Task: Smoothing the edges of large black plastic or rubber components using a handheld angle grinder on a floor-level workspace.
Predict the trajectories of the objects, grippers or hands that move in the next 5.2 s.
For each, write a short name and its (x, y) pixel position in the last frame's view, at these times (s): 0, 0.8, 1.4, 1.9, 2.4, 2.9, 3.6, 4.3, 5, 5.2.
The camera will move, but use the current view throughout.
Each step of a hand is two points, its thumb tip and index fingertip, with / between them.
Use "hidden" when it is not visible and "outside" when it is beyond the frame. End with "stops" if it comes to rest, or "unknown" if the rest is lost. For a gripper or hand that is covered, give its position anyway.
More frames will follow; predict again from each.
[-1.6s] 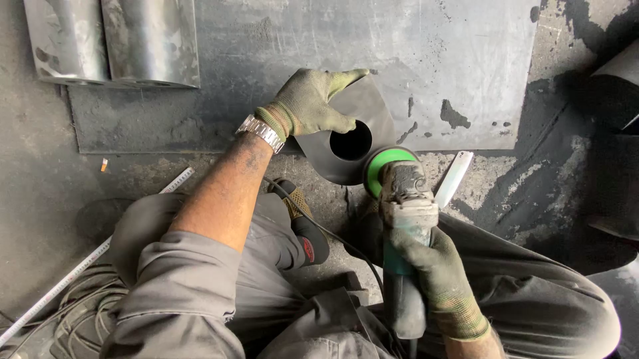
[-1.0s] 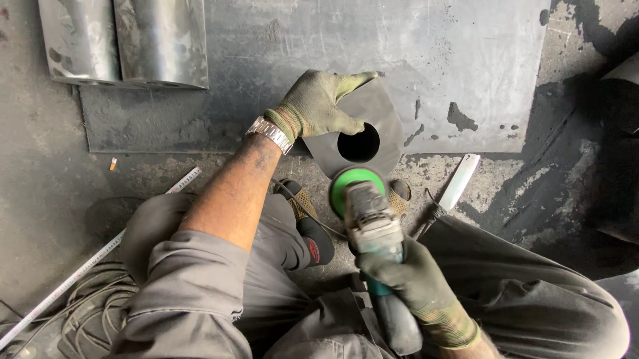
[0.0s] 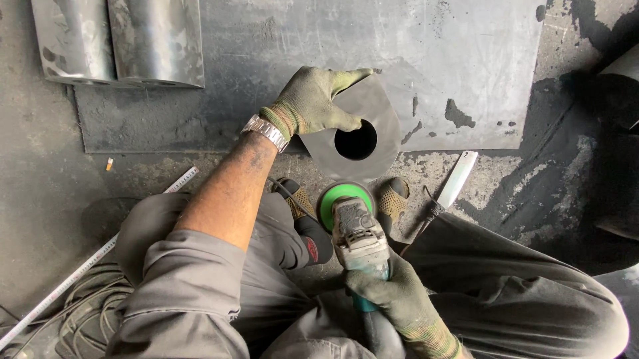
angle grinder with green disc: (363, 251) (367, 254) (409, 247) (386, 235) (383, 232) (378, 230) (396, 243) (406, 240) (443, 257) (425, 257)
right hand: (353, 282)/(352, 249) (358, 282)/(357, 256) (407, 272)/(399, 254) (380, 264)/(376, 247) (381, 266)/(378, 239) (376, 263)/(374, 236) (392, 272)/(387, 248) (402, 267)/(398, 244) (443, 280)/(439, 263) (424, 288)/(422, 263)

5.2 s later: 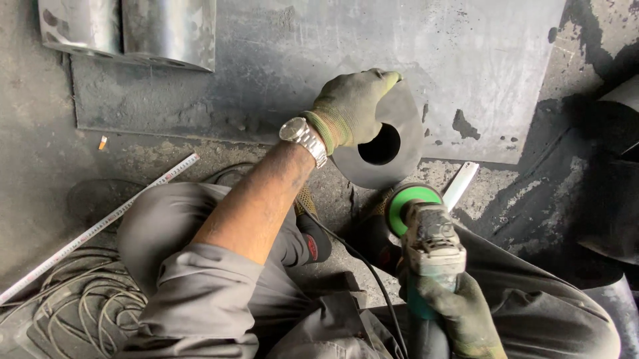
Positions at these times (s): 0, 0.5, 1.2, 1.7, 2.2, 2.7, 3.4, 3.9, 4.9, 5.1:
angle grinder with green disc: (433, 263) (377, 263) (416, 254) (437, 256) (380, 266) (382, 258) (393, 255) (384, 260) (383, 248) (394, 251)
black D-shaped rubber block with hole: (380, 135) (367, 147) (368, 148) (369, 148) (366, 141) (372, 131) (373, 131) (372, 132) (368, 132) (367, 133)
left hand: (377, 122)/(394, 75) (366, 142)/(411, 108) (363, 136)/(414, 110) (366, 137)/(410, 107) (357, 132)/(337, 75) (368, 123)/(368, 55) (370, 127)/(370, 56) (372, 127)/(370, 57) (375, 101)/(364, 60) (376, 99)/(365, 61)
right hand: (433, 294)/(429, 269) (368, 291)/(365, 263) (408, 277)/(402, 264) (437, 280)/(425, 264) (369, 293)/(367, 260) (372, 284)/(371, 257) (390, 287)/(384, 262) (374, 286)/(371, 262) (373, 278)/(371, 256) (388, 283)/(384, 254)

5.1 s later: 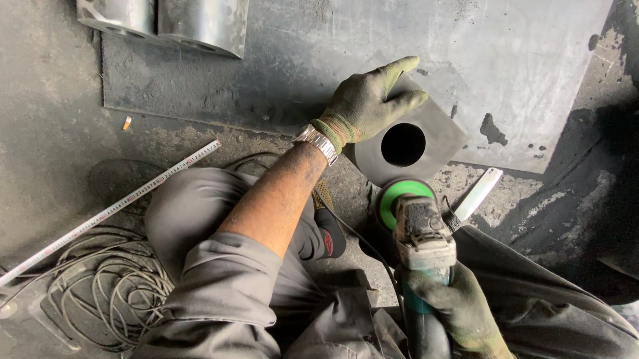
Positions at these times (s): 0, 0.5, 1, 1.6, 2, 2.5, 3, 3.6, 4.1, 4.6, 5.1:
angle grinder with green disc: (425, 257) (450, 253) (387, 233) (396, 237) (428, 243) (415, 245) (413, 253) (456, 238) (445, 247) (506, 234) (408, 257)
left hand: (422, 100)/(412, 58) (418, 97)/(413, 56) (414, 89)/(415, 62) (411, 88)/(412, 62) (414, 87)/(414, 61) (413, 87)/(412, 62) (408, 88)/(409, 62) (407, 88)/(407, 63) (405, 86)/(408, 61) (417, 102)/(392, 59) (388, 121)/(428, 61)
right hand: (419, 290)/(413, 259) (450, 280)/(444, 259) (381, 266)/(377, 238) (388, 266)/(383, 251) (425, 272)/(419, 251) (414, 273)/(403, 249) (407, 281)/(399, 259) (450, 256)/(439, 239) (439, 271)/(429, 252) (508, 250)/(495, 230) (399, 283)/(394, 257)

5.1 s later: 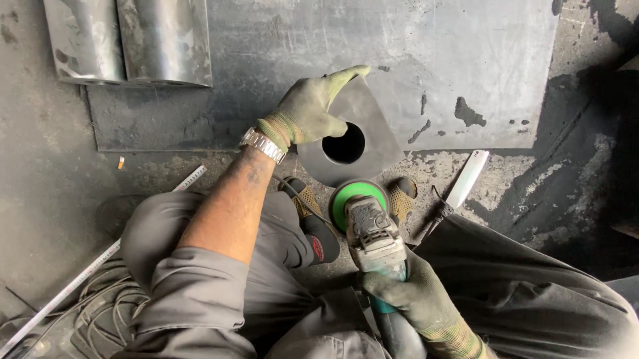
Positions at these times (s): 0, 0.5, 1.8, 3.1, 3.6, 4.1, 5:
angle grinder with green disc: (378, 256) (427, 233) (421, 239) (421, 225) (404, 239) (391, 247) (377, 234)
left hand: (338, 128)/(364, 66) (336, 132)/(365, 71) (336, 131)/(360, 69) (356, 94)/(361, 76) (353, 95)/(360, 78) (353, 95)/(359, 77) (348, 90)/(354, 81)
right hand: (369, 284)/(368, 258) (420, 256)/(411, 243) (415, 260)/(413, 247) (413, 241)/(406, 228) (394, 261)/(395, 247) (393, 276)/(384, 250) (371, 259)/(366, 238)

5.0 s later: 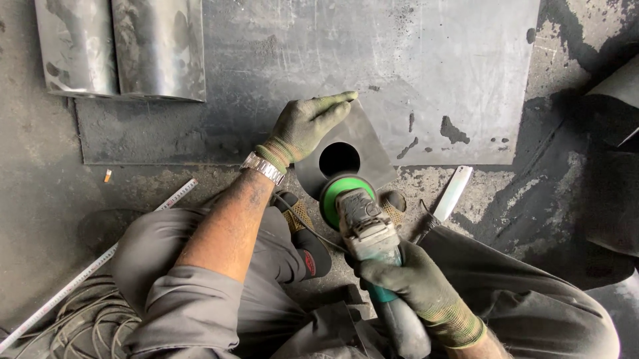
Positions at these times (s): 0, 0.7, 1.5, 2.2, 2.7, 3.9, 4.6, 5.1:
angle grinder with green disc: (373, 247) (408, 230) (398, 209) (434, 229) (489, 258) (456, 256) (425, 228) (324, 168)
black D-shaped rubber block with hole: (344, 152) (343, 153) (342, 152) (346, 148) (338, 158) (307, 123) (364, 138) (368, 143)
left hand: (347, 108)/(352, 99) (346, 109)/(353, 100) (345, 108)/(351, 101) (340, 89)/(349, 94) (398, 258)/(406, 225) (260, 107)/(250, 106) (311, 129)/(288, 130) (322, 182)/(317, 176)
right hand: (368, 273)/(363, 251) (403, 245)/(396, 230) (392, 223)/(390, 210) (439, 243)/(430, 229) (501, 261)/(481, 246) (461, 256)/(443, 244) (428, 228)/(418, 222) (312, 167)/(316, 160)

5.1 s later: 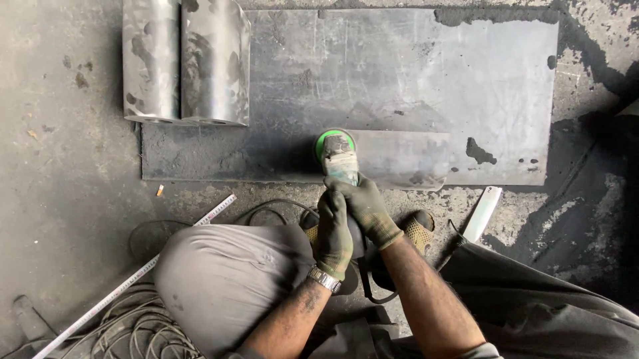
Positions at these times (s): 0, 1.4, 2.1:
angle grinder with green disc: (343, 184) (401, 189) (537, 219)
left hand: (341, 197)/(336, 193) (394, 192)/(388, 185) (447, 192)/(430, 167)
right hand: (332, 184)/(337, 177) (395, 176)/(390, 172) (561, 208)/(533, 196)

